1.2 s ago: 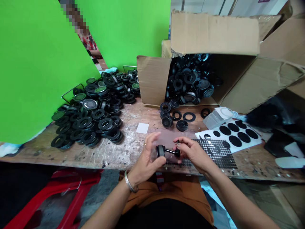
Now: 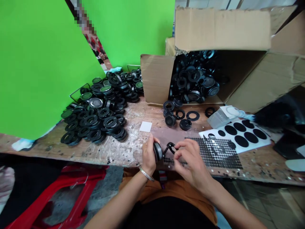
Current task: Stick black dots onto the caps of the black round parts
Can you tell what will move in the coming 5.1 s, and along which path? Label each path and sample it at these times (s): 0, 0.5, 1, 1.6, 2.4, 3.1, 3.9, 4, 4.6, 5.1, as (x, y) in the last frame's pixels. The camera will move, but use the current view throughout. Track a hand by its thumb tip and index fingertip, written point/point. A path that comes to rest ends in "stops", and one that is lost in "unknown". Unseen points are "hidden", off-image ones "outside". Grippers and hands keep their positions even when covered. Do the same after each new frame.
black round folding stand: (160, 151) (162, 154) (147, 148) (149, 150) (165, 158) (147, 148) (142, 145) (141, 147) (139, 148) (145, 140)
left hand: (151, 136)/(159, 145) (155, 138)/(163, 147) (139, 134)/(146, 144) (141, 135)/(148, 144) (160, 140)/(164, 151) (139, 134)/(145, 141) (145, 151)/(144, 138) (146, 152)/(144, 139) (149, 153)/(136, 134) (121, 144)/(108, 130)
right hand: (179, 158)/(177, 161) (172, 161)/(168, 161) (181, 157)/(178, 159) (175, 161)/(173, 164) (177, 151)/(176, 153) (175, 156)/(173, 158) (139, 145)/(140, 139) (136, 137)/(141, 140) (139, 136)/(137, 129) (127, 139)/(112, 119)

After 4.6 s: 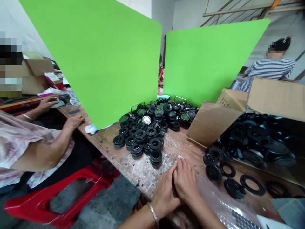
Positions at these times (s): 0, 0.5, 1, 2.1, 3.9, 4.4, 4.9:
black round folding stand: (174, 184) (183, 178) stops
bunch of black round parts: (141, 139) (140, 140) (128, 138) (122, 131) stops
left hand: (184, 199)/(175, 166) (156, 168)/(154, 149) (126, 153)/(112, 138) (111, 139)/(104, 135) outside outside outside
right hand: (176, 169)/(175, 160) (162, 165)/(157, 138) (132, 157)/(139, 138) outside/(195, 222) unknown

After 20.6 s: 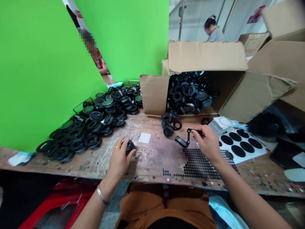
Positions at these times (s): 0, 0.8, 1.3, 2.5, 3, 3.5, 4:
black round folding stand: (183, 141) (141, 159) (144, 160) (151, 164) (140, 162) (143, 160) (151, 166)
left hand: (136, 149)/(134, 139) (130, 150)/(142, 155) (135, 150)/(144, 155) (141, 152)/(150, 160) (130, 148)/(140, 156) (133, 148)/(143, 156) (145, 153)/(151, 161)
right hand: (193, 131)/(193, 132) (169, 171)/(169, 176) (171, 172)/(168, 173) (165, 185)/(155, 171) (175, 163)/(169, 158) (171, 166)/(170, 169) (169, 162)/(168, 164)

